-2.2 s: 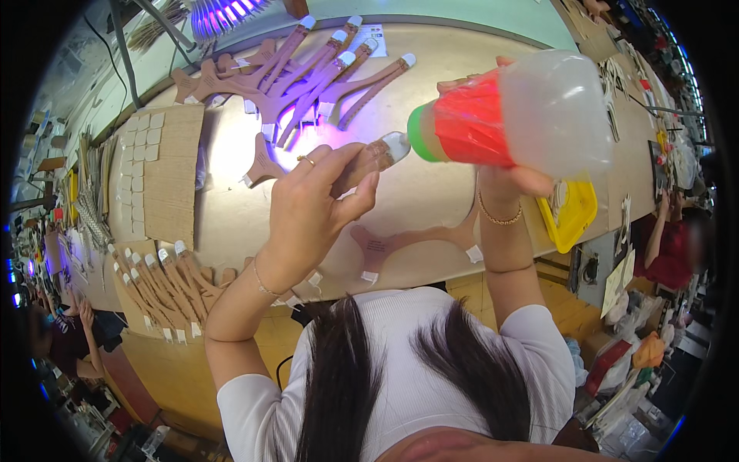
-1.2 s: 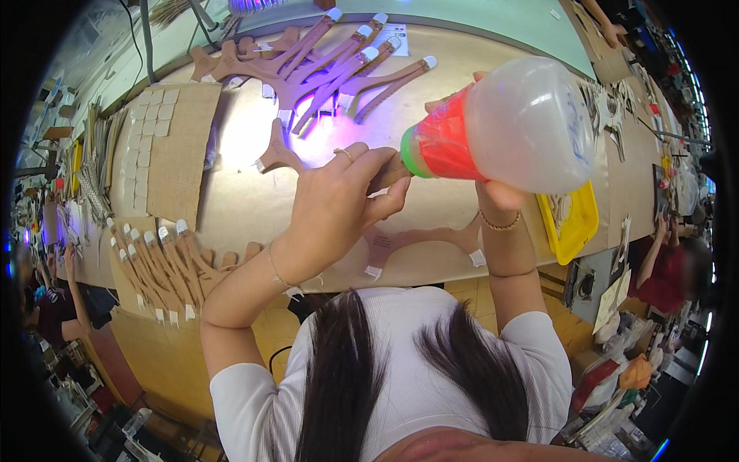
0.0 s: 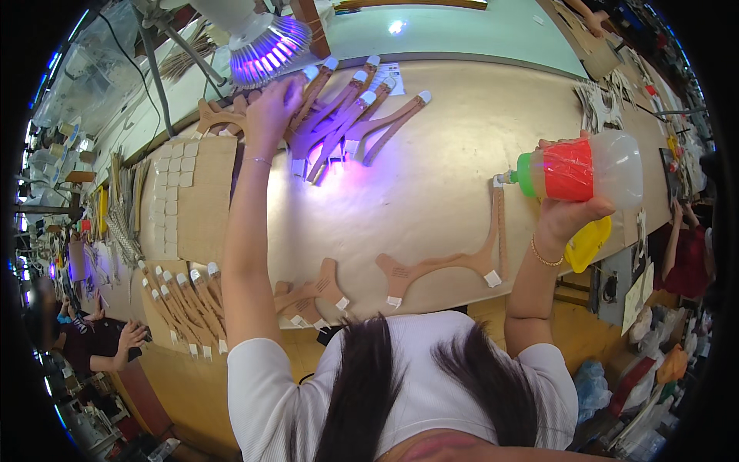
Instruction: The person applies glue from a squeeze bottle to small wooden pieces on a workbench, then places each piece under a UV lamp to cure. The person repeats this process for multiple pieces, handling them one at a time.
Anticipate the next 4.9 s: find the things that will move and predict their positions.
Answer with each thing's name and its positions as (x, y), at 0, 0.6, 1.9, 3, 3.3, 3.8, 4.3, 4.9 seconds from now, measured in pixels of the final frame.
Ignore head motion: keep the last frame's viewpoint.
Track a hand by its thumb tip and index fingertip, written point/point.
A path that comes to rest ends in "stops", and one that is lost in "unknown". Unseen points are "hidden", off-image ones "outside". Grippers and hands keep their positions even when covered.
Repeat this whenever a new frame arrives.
glue squeeze bottle with red label and green cap: (574, 170) (600, 175) (611, 186) (574, 147) (497, 146) (467, 173) (463, 167) (462, 158)
tan branched strap piece: (289, 113) (279, 136) stops
tan branched strap piece: (468, 261) (468, 261) (227, 202) (300, 188) (371, 195) (360, 218) (358, 229) (358, 228)
left hand: (300, 90)/(290, 81) (471, 222)/(461, 195) (211, 117)/(229, 109) (327, 126)/(345, 139) (394, 195)/(386, 176) (398, 208)/(385, 199) stops
right hand: (611, 211)/(586, 132) (642, 223)/(610, 142) (650, 220)/(614, 152) (621, 172)/(563, 108) (519, 186)/(504, 108) (449, 224)/(454, 135) (447, 215)/(451, 135) (450, 201)/(456, 124)

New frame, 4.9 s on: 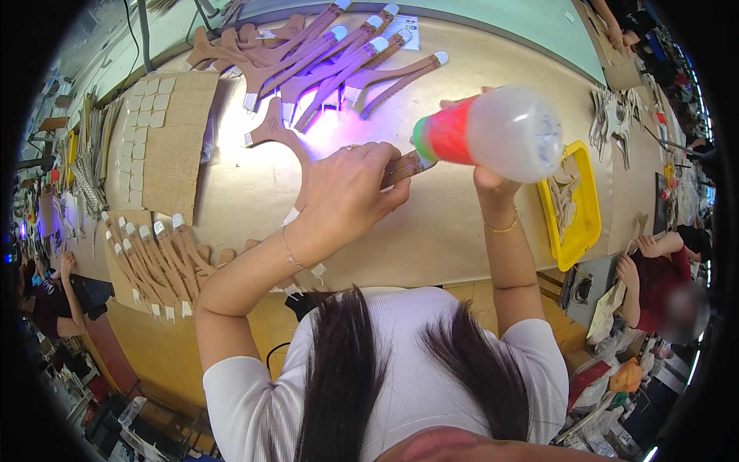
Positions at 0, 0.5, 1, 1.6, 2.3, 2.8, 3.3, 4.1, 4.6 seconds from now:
glue squeeze bottle with red label and green cap: (487, 133) (491, 127) (481, 121) (498, 126) (507, 134) (502, 123) (527, 129) (600, 192) (586, 204)
tan branched strap piece: (346, 187) (344, 186) (342, 186) (345, 183) (346, 180) (343, 182) (350, 178) (364, 179) (347, 164)
left hand: (397, 179)/(389, 161) (395, 175)/(391, 156) (397, 177)/(392, 158) (397, 173)/(388, 150) (401, 167)/(389, 146) (398, 177)/(391, 152) (396, 178)/(388, 155) (407, 159)/(396, 140) (385, 156)/(385, 128)
right hand: (469, 179)/(483, 94) (473, 177)/(495, 91) (456, 171)/(476, 86) (483, 176)/(504, 84) (475, 187)/(507, 101) (473, 171)/(499, 89) (524, 171)/(534, 97) (615, 212)/(603, 180) (585, 221)/(591, 198)

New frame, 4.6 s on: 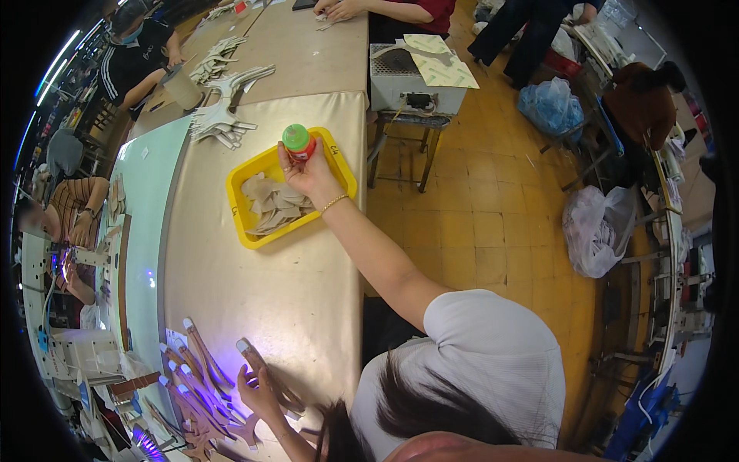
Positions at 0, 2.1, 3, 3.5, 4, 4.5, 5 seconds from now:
left hand: (263, 371)/(244, 365) outside outside outside outside outside outside

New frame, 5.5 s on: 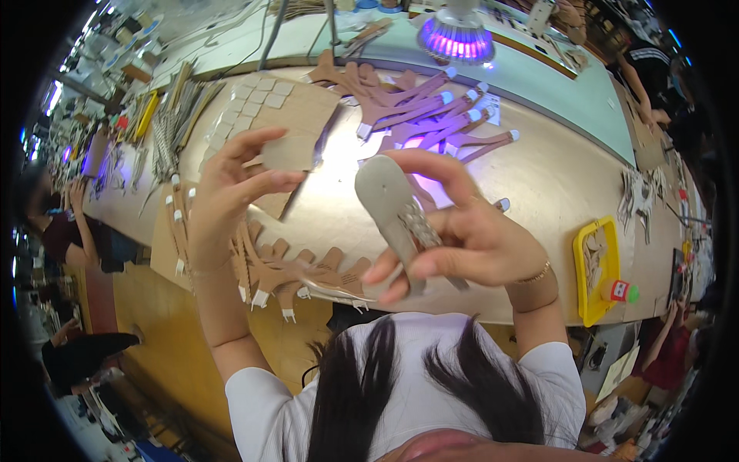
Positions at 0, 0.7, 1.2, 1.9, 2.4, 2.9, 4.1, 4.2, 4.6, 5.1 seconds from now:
tan branched strap piece: (418, 248) (461, 191) (460, 181) (460, 186) (459, 187) (459, 187) (462, 185) (462, 185) (461, 197) (464, 203)
small beige square patch: (289, 151) (413, 97) hidden hidden hidden hidden (417, 107) (416, 106) (419, 114) (426, 118)
left hand: (282, 175)/(280, 133) (415, 106)/(421, 90) (428, 94)/(432, 73) (413, 100)/(417, 89) (419, 103)/(420, 91) (415, 103)/(421, 91) (435, 110)/(429, 111) (437, 113)/(430, 116) (437, 120)/(431, 124) (438, 130)/(429, 136)
right hand: (412, 261)/(379, 219) (455, 132)/(444, 135) (455, 122)/(443, 124) (452, 125)/(439, 125) (450, 126)/(437, 126) (450, 127)/(438, 128) (450, 127)/(440, 131) (450, 128)/(439, 132) (447, 146)/(442, 155) (458, 153)/(450, 159)

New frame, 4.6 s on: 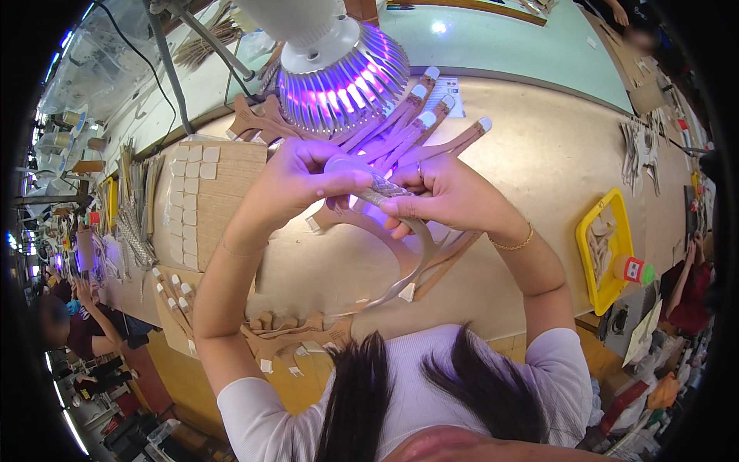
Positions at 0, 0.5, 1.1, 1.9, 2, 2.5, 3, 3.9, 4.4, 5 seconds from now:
tan branched strap piece: (427, 239) (429, 251) (553, 346) (541, 179) (541, 174) (542, 186) stops
tan branched strap piece: (276, 342) (276, 342) (276, 342) (276, 342) (276, 342) (276, 342) (261, 352) (396, 328) (413, 311) (421, 316)
left hand: (363, 180)/(361, 178) (365, 201)/(359, 203) (340, 283)/(338, 269) (356, 303)/(346, 280) (324, 309)/(315, 288) (232, 329)/(223, 327) (231, 312)/(228, 319) (215, 167)/(205, 161) (213, 164)/(208, 166) (202, 170)/(204, 154)
right hand: (386, 206)/(386, 212) (399, 222)/(393, 223) (572, 394)/(559, 373) (529, 126)/(526, 122) (533, 120)/(533, 110) (453, 157)/(445, 134) (282, 341)/(267, 310) (370, 365)/(357, 350) (390, 344)/(376, 331) (366, 315)/(358, 300)

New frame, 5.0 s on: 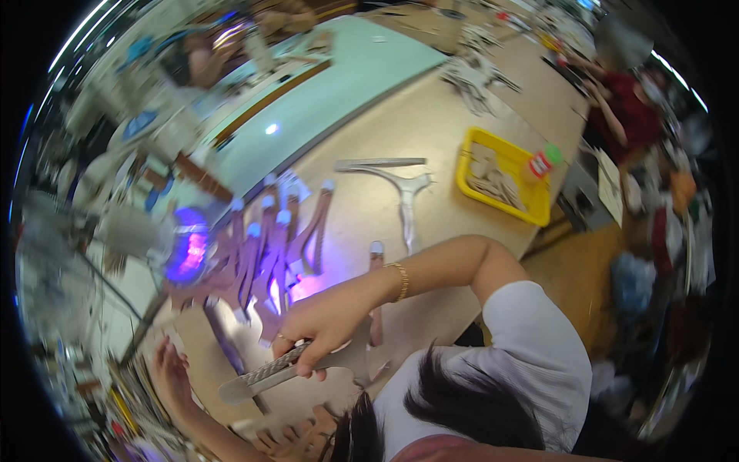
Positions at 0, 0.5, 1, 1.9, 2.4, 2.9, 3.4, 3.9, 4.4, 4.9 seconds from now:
tan branched strap piece: (335, 353) (348, 345) (347, 400) (332, 338) (328, 331) (326, 336) (327, 339) (328, 339) (325, 344) (324, 347)
small beige square patch: (176, 344) (212, 298) (215, 308) (230, 302) (236, 293) (236, 296) (239, 296) (245, 295) stops
left hand: (170, 347)/(165, 335) (208, 309)/(200, 287) (211, 321)/(202, 296) (223, 312)/(213, 289) (230, 305)/(221, 282) (232, 309)/(223, 285) (233, 310)/(224, 285) (237, 309)/(228, 282) stops
right hand: (307, 376)/(302, 371) (307, 376)/(297, 374) (297, 445)/(282, 440) (290, 346)/(281, 346) (296, 336)/(293, 339) (298, 342)/(295, 342) (301, 346)/(288, 346) (303, 347)/(298, 346) (304, 348)/(298, 350) (304, 350)/(299, 353)

